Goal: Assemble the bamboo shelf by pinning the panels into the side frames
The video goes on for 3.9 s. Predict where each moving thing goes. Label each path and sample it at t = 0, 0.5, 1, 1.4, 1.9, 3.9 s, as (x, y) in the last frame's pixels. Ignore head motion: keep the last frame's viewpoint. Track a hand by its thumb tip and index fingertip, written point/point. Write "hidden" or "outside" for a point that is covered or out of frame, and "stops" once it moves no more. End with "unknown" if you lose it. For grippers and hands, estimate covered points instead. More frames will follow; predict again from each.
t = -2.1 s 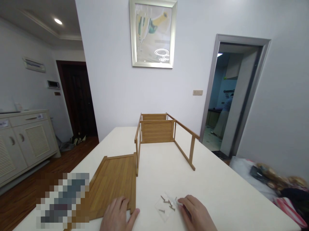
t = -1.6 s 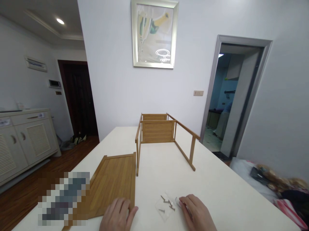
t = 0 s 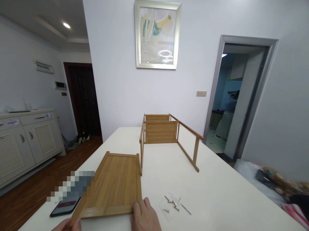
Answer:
bamboo shelf panel: (115, 182) (122, 173) (127, 173) (133, 171) (132, 171) (180, 169)
right hand: (137, 214)/(133, 211) (137, 210)/(132, 198) (134, 210)/(133, 201) (137, 210)/(136, 209) (138, 215)/(135, 209) (209, 200)/(206, 202)

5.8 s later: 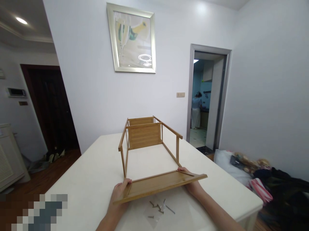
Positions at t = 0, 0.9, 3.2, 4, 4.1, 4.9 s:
bamboo shelf panel: (158, 185) (158, 185) (159, 194) (157, 193) (158, 193) (159, 186)
left hand: (128, 191)/(132, 183) (130, 190)/(133, 184) (129, 185)/(132, 185) (127, 184)/(132, 185) unknown
right hand: (182, 172)/(179, 171) (181, 173)/(179, 171) (181, 179)/(179, 173) (179, 182)/(176, 171) (179, 183)/(176, 171) (180, 173)/(178, 168)

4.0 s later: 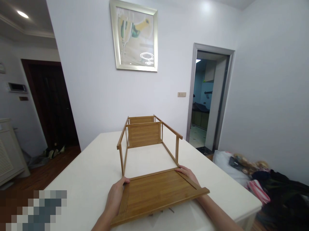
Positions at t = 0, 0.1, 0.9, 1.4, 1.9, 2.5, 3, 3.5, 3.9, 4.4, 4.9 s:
bamboo shelf panel: (156, 191) (157, 191) (158, 184) (150, 157) (148, 155) stops
right hand: (178, 181)/(176, 170) (178, 182)/(175, 170) (179, 173)/(177, 168) (173, 155)/(174, 154) (170, 154)/(171, 150) (170, 156)/(169, 154) (170, 158)/(171, 151) (169, 158)/(172, 148) (167, 161)/(170, 149) (173, 157)/(171, 152) (174, 162)/(173, 157)

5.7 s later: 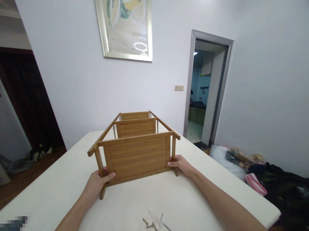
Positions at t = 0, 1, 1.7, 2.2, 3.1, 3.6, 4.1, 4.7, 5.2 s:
right hand: (168, 164)/(169, 163) (170, 164)/(166, 154) (171, 158)/(168, 156) (169, 159)/(167, 161) (169, 158)/(167, 156) (168, 164)/(165, 159) (168, 163)/(164, 159) (167, 162)/(167, 159) (167, 159)/(170, 156)

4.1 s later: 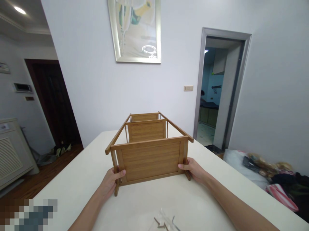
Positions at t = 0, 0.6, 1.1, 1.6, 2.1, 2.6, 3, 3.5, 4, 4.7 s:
bamboo shelf panel: (151, 161) (151, 159) (151, 158) (150, 158) (150, 159) (150, 159) (150, 158) (150, 158) (148, 161) (150, 175)
right hand: (179, 166)/(175, 161) (178, 164)/(177, 161) (177, 161)/(181, 159) (176, 164)/(179, 161) (180, 158)/(180, 159) (179, 160)/(180, 162) (181, 158)/(182, 155) (176, 154)/(174, 143) (165, 146)/(164, 146) (174, 182)/(170, 184)

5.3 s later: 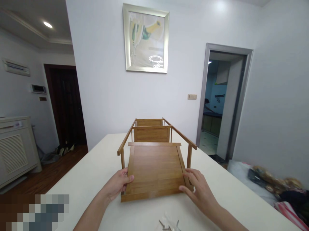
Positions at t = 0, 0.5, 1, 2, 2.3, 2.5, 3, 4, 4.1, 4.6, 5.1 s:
bamboo shelf panel: (155, 169) (156, 164) (154, 165) (156, 162) (155, 163) (155, 164) (154, 165) (157, 165) stops
left hand: (137, 175)/(139, 170) (136, 167)/(137, 162) (137, 168)/(136, 168) (131, 167)/(122, 169) (136, 176)/(131, 173) (135, 176)/(132, 173) (135, 177)/(131, 175) (136, 179)/(134, 173) stops
right hand: (182, 185)/(184, 176) (191, 170)/(192, 166) (181, 168)/(183, 163) (183, 167)/(184, 164) (183, 169)/(183, 166) (184, 170)/(184, 167) unknown

